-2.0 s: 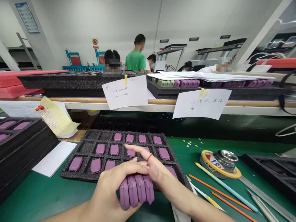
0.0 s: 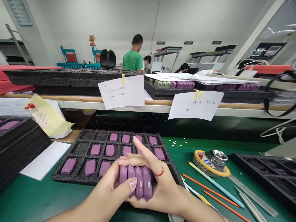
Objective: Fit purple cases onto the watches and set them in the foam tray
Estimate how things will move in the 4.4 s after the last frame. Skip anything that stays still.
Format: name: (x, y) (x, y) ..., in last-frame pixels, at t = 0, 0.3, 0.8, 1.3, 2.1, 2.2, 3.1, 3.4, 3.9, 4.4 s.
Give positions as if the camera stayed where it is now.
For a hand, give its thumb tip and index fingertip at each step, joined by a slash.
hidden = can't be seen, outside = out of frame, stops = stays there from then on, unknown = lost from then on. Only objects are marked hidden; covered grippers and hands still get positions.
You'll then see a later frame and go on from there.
purple smartwatch: (147, 183) (143, 183) (139, 181) (141, 184) (146, 186) (147, 184) (134, 174) (129, 175) (130, 185) (128, 180)
purple smartwatch: (139, 183) (135, 178) (132, 180) (132, 186) (138, 189) (138, 184) (124, 177) (118, 176) (118, 182) (119, 181)
purple smartwatch: (131, 179) (127, 177) (125, 180) (124, 189) (130, 191) (130, 186) (117, 178) (112, 175) (112, 179) (112, 176)
purple smartwatch: (123, 176) (120, 178) (117, 179) (116, 192) (123, 197) (123, 190) (112, 177) (107, 174) stops
left hand: (137, 174)/(138, 160) (142, 176)/(138, 160) (147, 192)/(137, 161) (146, 197)/(137, 165) (145, 210)/(144, 168) (140, 201)/(138, 160) (129, 164)/(140, 167) (120, 164)/(137, 168) (117, 171)/(139, 169) (119, 172)/(132, 161)
right hand: (124, 197)/(135, 138) (126, 194)/(132, 139) (121, 199)/(127, 148) (154, 154)/(134, 131) (120, 221)/(125, 142) (119, 215)/(130, 137) (136, 177)/(141, 178) (134, 186)/(136, 155) (144, 185)/(144, 157) (137, 217)/(123, 186)

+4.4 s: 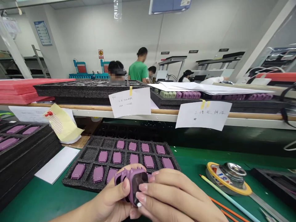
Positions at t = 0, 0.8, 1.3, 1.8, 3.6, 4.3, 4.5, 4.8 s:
purple smartwatch: (138, 186) (153, 162) (147, 168) hidden (145, 170) stops
purple smartwatch: (129, 187) (140, 189) (138, 185) (137, 182) (135, 188) (139, 188) (149, 159) (145, 167)
purple smartwatch: (123, 181) (130, 187) (129, 185) (128, 184) (124, 190) (124, 184) (122, 172) (124, 170)
purple smartwatch: (118, 180) (124, 183) (124, 184) (124, 185) (118, 192) (119, 180) (117, 176) (120, 177)
left hand: (130, 178)/(141, 168) (139, 175)/(145, 176) unknown
right hand: outside/(135, 190) (150, 169)/(149, 147) (142, 172)/(141, 156) (133, 196)/(141, 192) unknown

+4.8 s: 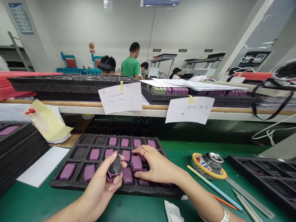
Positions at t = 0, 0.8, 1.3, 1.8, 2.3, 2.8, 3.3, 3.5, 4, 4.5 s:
purple smartwatch: (115, 167) (127, 184) (124, 185) (121, 185) (133, 190) (133, 181) (137, 160) stops
purple smartwatch: (111, 175) (116, 189) (113, 191) (112, 191) (114, 180) (114, 179) (137, 212) (132, 191) (129, 180) (127, 181)
left hand: (116, 150)/(123, 157) (125, 159)/(139, 175) (120, 158)/(135, 173) (117, 161)/(135, 174) (129, 172)/(130, 179) (127, 162)/(127, 175) (149, 185)/outside (136, 164)/(146, 187) (127, 160)/(136, 172) (121, 157)/(138, 170)
right hand: (137, 174)/(133, 153) (150, 162)/(153, 171) (152, 177)/(147, 181) outside/(119, 207) outside/(123, 174) (123, 199)/(126, 163) (133, 166)/(132, 152) (137, 160)/(134, 164) (133, 169)/(136, 175) (155, 152)/(154, 152)

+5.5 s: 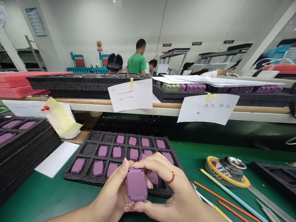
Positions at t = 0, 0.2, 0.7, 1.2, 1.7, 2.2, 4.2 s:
purple smartwatch: hidden hidden (146, 166) (144, 156) stops
purple smartwatch: hidden hidden (147, 164) (127, 140) (106, 138) stops
purple smartwatch: hidden hidden (148, 161) (127, 138) (99, 131) hidden (95, 137)
purple smartwatch: (137, 184) (139, 175) (147, 159) (127, 136) (99, 128) (89, 146) hidden
left hand: (132, 157)/(145, 177) (134, 157)/(141, 173) (133, 152)/(128, 166) (138, 171)/(131, 181) (137, 173)/(134, 180) (137, 175)/(148, 163) unknown
right hand: (131, 207)/(133, 168) (139, 182)/(137, 156) (147, 172)/(138, 150) (124, 145)/(123, 136) (95, 132)/(97, 128) (79, 155)/(88, 143) (229, 140)/(233, 138)

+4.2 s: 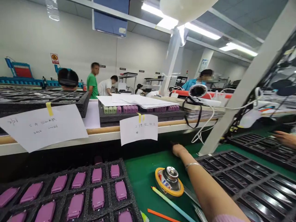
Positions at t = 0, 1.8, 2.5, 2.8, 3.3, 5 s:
stack of four purple smartwatches: hidden hidden (43, 168) (31, 180) outside outside

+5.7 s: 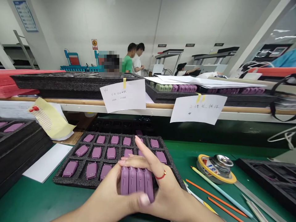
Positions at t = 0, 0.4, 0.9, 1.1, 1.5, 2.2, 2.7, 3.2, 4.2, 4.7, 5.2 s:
stack of four purple smartwatches: (136, 183) (136, 182) (137, 187) (133, 189) (136, 192) (139, 195) (133, 188) (140, 187) (141, 188) (142, 188) (145, 185)
left hand: (151, 192)/(141, 161) (154, 203)/(143, 164) (154, 199)/(144, 166) (148, 193)/(142, 169) outside/(145, 169) outside/(148, 166) (149, 205)/(145, 171) (152, 211)/(139, 155) (155, 209)/(140, 166) (135, 198)/(137, 164) (124, 156)/(151, 163)
right hand: (127, 195)/(135, 139) (126, 201)/(137, 136) (128, 206)/(139, 137) (127, 202)/(135, 143) (125, 214)/(134, 142) (128, 215)/(133, 147) (155, 198)/(146, 135) (124, 216)/(134, 138) (127, 208)/(139, 138) (132, 203)/(141, 138) (132, 200)/(142, 135)

